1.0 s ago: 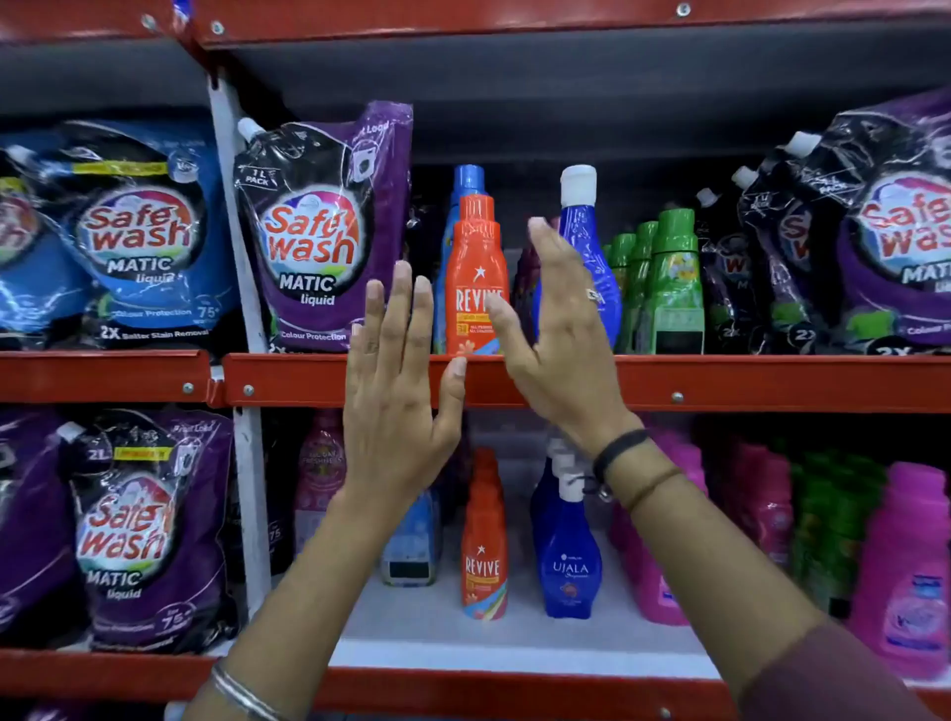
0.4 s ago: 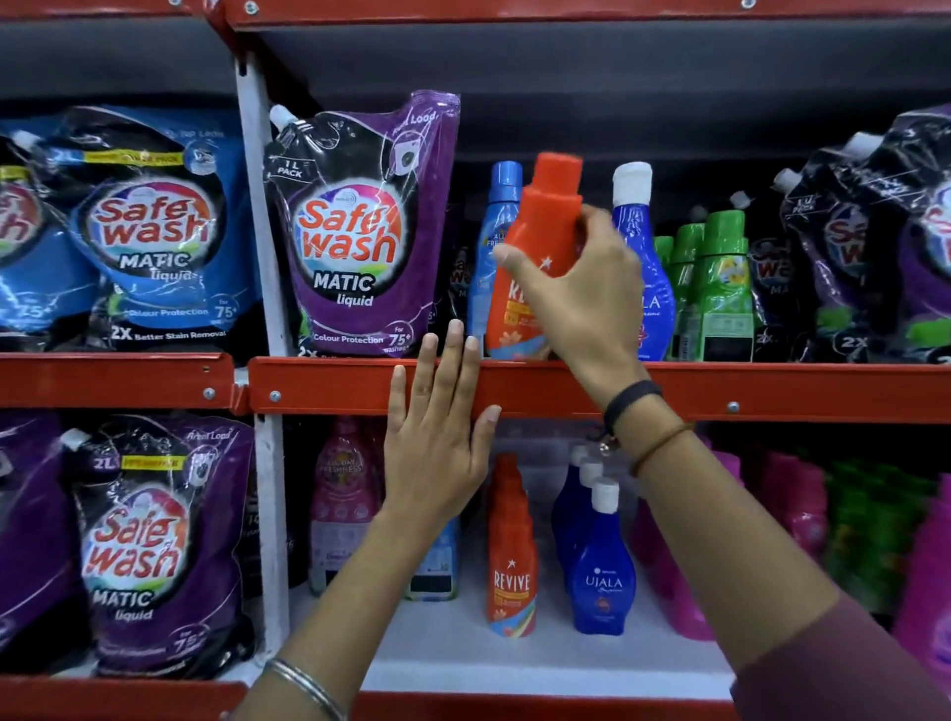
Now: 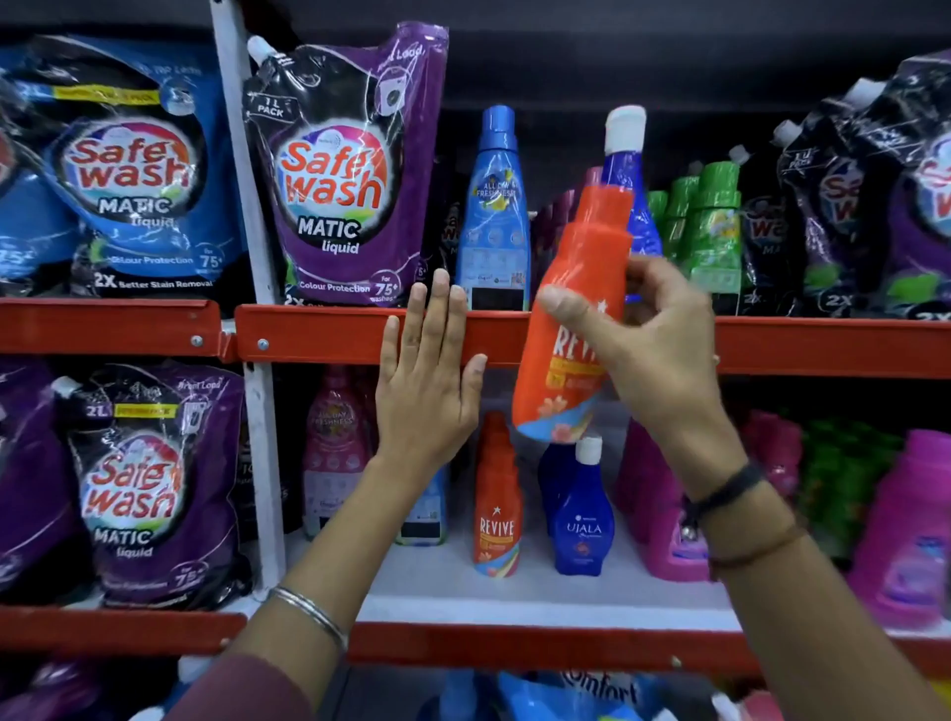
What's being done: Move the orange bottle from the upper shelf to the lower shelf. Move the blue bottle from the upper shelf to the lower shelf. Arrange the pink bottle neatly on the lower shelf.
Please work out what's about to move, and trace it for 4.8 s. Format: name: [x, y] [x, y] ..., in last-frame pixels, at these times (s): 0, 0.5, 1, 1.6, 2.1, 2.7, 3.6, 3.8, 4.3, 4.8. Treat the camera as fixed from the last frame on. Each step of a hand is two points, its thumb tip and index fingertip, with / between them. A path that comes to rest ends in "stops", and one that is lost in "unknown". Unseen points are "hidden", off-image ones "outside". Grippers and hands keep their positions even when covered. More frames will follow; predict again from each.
orange Revive bottle: [574, 317] [510, 522] [496, 543] [501, 551] stops
blue Ujala bottle with white cap: [630, 213] [630, 213] [630, 213] [630, 213] [622, 215] [715, 317] [600, 538] [608, 540] [618, 543] [618, 543]
left hand: [472, 347]/[447, 285] [472, 346]/[445, 284] [471, 346]/[446, 284] [562, 348]/[532, 280] [552, 354]/[520, 290] [545, 359]/[517, 293] [543, 358]/[515, 294] [552, 354]/[522, 292] [609, 339]/[573, 276] [606, 346]/[577, 281]
right hand: [544, 287]/[586, 260] [484, 518]/[524, 479] [464, 549]/[505, 500] [660, 265]/[706, 248] [565, 263]/[648, 217] [624, 354]/[732, 308] [555, 563]/[623, 526] [580, 551]/[643, 523] [872, 519]/outside [860, 540]/[950, 545]

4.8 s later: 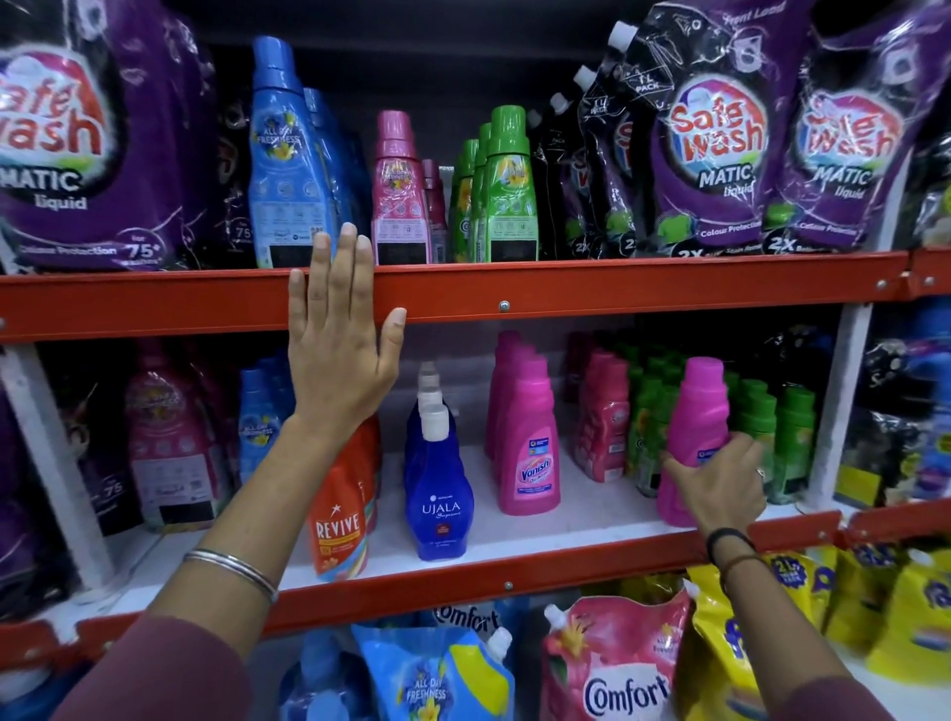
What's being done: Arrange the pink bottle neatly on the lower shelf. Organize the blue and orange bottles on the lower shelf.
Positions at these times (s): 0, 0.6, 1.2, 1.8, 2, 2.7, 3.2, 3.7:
pink Vanish bottle: [695, 442] [552, 456] [543, 459] [546, 457] [543, 457] stops
left hand: [396, 300]/[356, 233] [393, 301]/[357, 237] [463, 392]/[446, 336] [529, 487]/[518, 465] [526, 479]/[517, 460] [435, 503]/[427, 467] [399, 497]/[415, 471] [278, 523]/[281, 484]
right hand: [662, 457]/[726, 451] [517, 471]/[584, 456] [542, 457]/[581, 465] [603, 466]/[572, 465] [600, 468]/[562, 481] [506, 506]/[486, 482] [487, 485]/[450, 495] [383, 526]/[377, 497]

